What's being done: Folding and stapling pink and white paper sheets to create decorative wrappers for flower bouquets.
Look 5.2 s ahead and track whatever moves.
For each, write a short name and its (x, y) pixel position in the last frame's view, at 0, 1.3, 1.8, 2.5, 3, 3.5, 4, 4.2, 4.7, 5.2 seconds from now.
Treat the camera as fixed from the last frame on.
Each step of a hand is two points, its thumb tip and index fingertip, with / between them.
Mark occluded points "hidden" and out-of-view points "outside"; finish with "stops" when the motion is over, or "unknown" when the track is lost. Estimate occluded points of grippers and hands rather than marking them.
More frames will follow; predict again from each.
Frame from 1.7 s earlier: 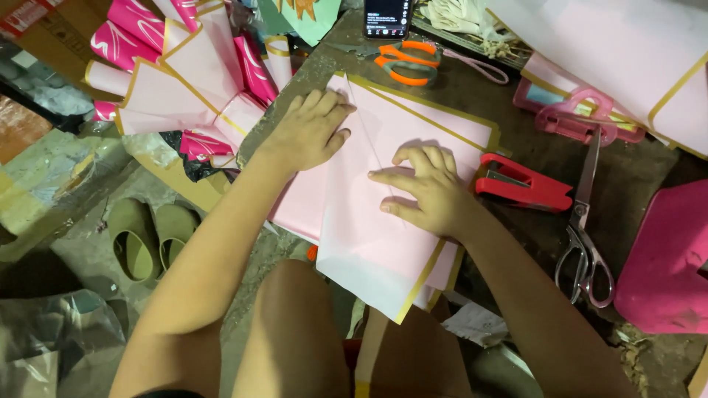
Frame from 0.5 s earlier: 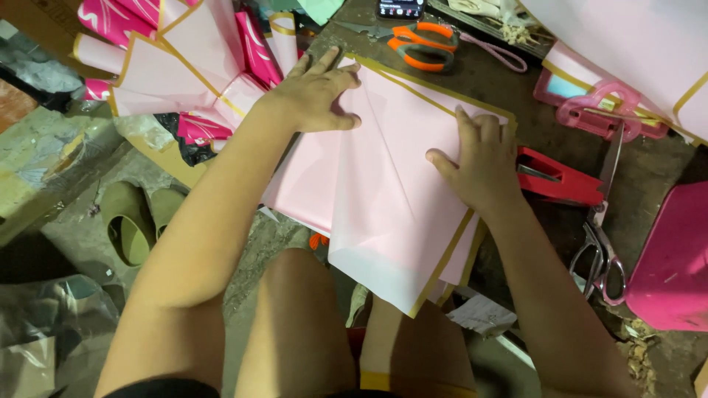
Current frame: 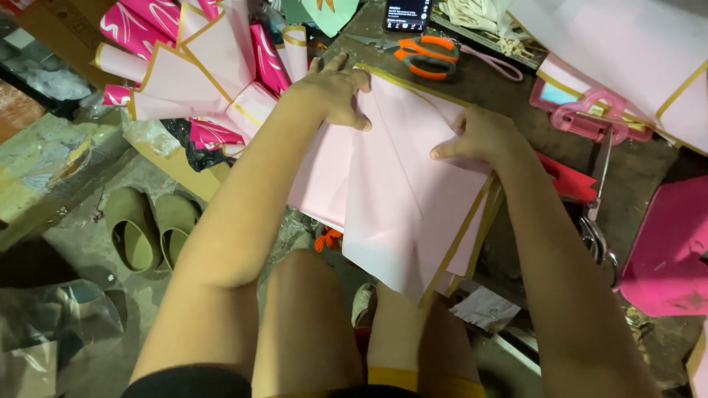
pink gold-edged paper sheet: (407, 188) (386, 205) (388, 205) (385, 204) (383, 202) (378, 199) (380, 199) (379, 199) (395, 199) (383, 195)
left hand: (367, 132)/(367, 93) (358, 134)/(358, 93) (361, 134)/(358, 94) (363, 134)/(358, 90) (362, 133)/(366, 81) (370, 127)/(365, 80) (370, 127)/(367, 80) (371, 129)/(365, 86) (372, 129)/(366, 82) (373, 103)/(379, 76)
right hand: (435, 156)/(462, 123) (390, 187)/(381, 154) (397, 181)/(390, 156) (390, 187)/(380, 158) (391, 196)/(374, 161) (372, 202)/(361, 173) (368, 205)/(356, 175) (377, 194)/(373, 177) (375, 154)/(403, 147) (384, 191)/(404, 201)

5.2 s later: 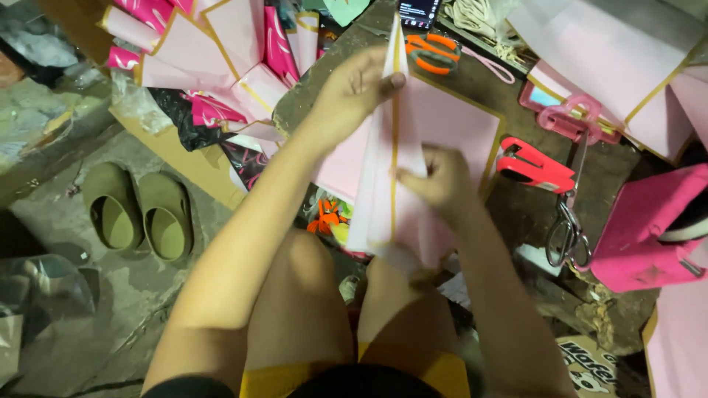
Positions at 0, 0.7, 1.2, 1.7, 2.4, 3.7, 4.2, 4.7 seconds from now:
pink gold-edged paper sheet: (396, 171) (339, 384) outside (305, 390) (307, 394) (313, 367) (280, 337) (257, 373)
red stapler: (534, 166) (534, 166) (534, 166) (534, 166) (534, 166) (534, 166) (523, 169) (420, 279)
left hand: (399, 82)/(404, 59) (441, 315)/(444, 294) (391, 322)/(397, 304) (387, 322)/(393, 314) (388, 327)/(396, 318) (389, 307)/(394, 301) (369, 274)/(375, 268) (390, 292)/(386, 250)
right hand: (394, 171)/(412, 180) (466, 289)/(455, 293) (412, 302)/(420, 319) (453, 255)/(439, 279) (401, 289)/(408, 308) (413, 269)/(415, 265) (509, 149)/(517, 154) (441, 267)/(408, 276)

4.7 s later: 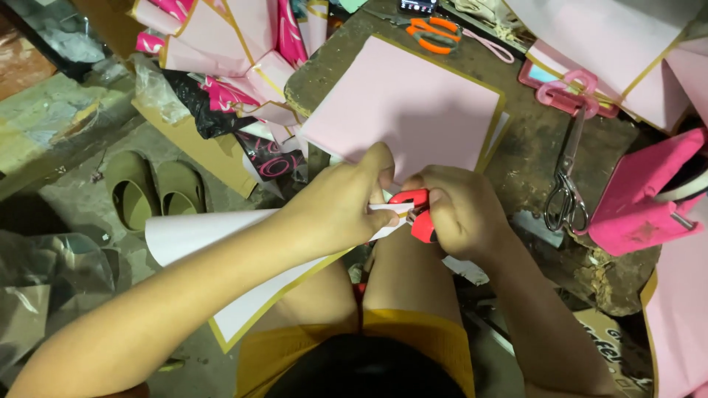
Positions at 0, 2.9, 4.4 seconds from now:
pink gold-edged paper sheet: (404, 108) (404, 108) (386, 124)
red stapler: (420, 214) (469, 133) (507, 103)
left hand: (392, 217)/(389, 180) (350, 239)/(351, 237) (292, 113)/(289, 109)
right hand: (437, 187)/(408, 203) outside (484, 121)/(518, 98)

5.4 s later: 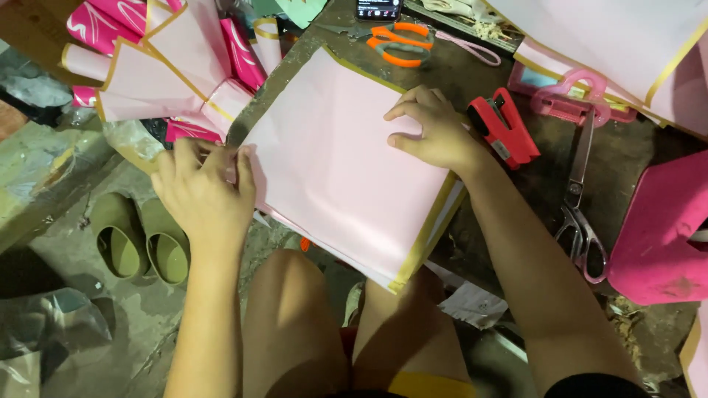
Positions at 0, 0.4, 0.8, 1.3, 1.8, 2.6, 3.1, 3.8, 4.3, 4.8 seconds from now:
pink gold-edged paper sheet: (352, 166) (359, 167) (364, 171) (363, 168) (372, 172) (377, 174) (377, 171) (380, 173) (386, 170) (376, 181)
left hand: (244, 153)/(233, 157) (318, 149)/(308, 155) (395, 186)/(382, 161) (298, 168)/(263, 140) (378, 221)/(365, 185) (338, 133)/(338, 84) (338, 110)/(338, 71) (339, 115)/(332, 65) stops
right hand: (391, 143)/(390, 123) (392, 144)/(390, 122) (375, 146)/(368, 130) (373, 157)/(365, 140) (372, 149)/(362, 139) (372, 166)/(375, 147) (373, 173)/(365, 147) (439, 130)/(451, 123) (444, 112)/(458, 84) (387, 145)/(388, 110)

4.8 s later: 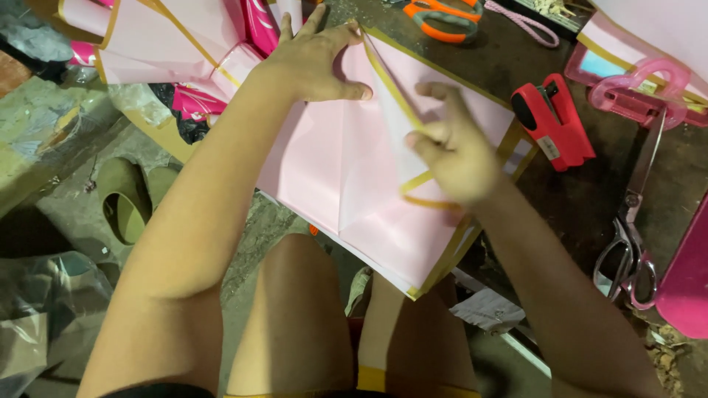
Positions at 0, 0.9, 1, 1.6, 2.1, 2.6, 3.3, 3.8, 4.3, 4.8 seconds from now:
pink gold-edged paper sheet: (393, 171) (386, 174) (387, 175) (396, 176) (390, 165) (341, 306) outside outside outside outside
left hand: (366, 99)/(361, 40) (349, 81)/(355, 37) (350, 81)/(354, 37) (363, 91)/(354, 39) (366, 67)/outside (380, 249)/(391, 228) outside outside outside outside
right hand: (414, 137)/(419, 96) (374, 170)/(369, 127) (375, 169)/(370, 128) (389, 122)/(415, 107) (374, 127)/(388, 113) (410, 283)/(393, 255) outside outside (454, 361)/outside outside

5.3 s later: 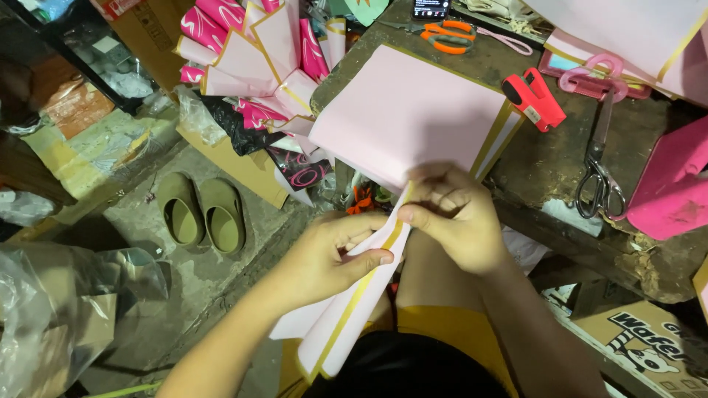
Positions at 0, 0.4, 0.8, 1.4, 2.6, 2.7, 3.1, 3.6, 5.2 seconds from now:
pink gold-edged paper sheet: (345, 296) (342, 292) (347, 290) (350, 278) (330, 261) (315, 264) (291, 274) (278, 286) hidden
red stapler: (534, 99) (534, 99) (534, 99) (534, 99) (526, 84) (528, 86) (444, 182) (428, 217) (498, 121)
left hand: (390, 252)/(405, 229) (386, 247)/(403, 217) (391, 242)/(397, 210) (402, 232)/(406, 225) (381, 200)/(381, 204) (377, 205)/(382, 194) (378, 219)/(370, 178) (391, 227)/(388, 187) (378, 232)/(371, 216)
right hand: (402, 208)/(409, 207) (399, 219)/(395, 205) (411, 210)/(405, 211) (418, 199)/(414, 205) (496, 95)/(542, 71) (511, 99)/(540, 79) (462, 153)/(440, 165) (443, 188)/(433, 201) unknown

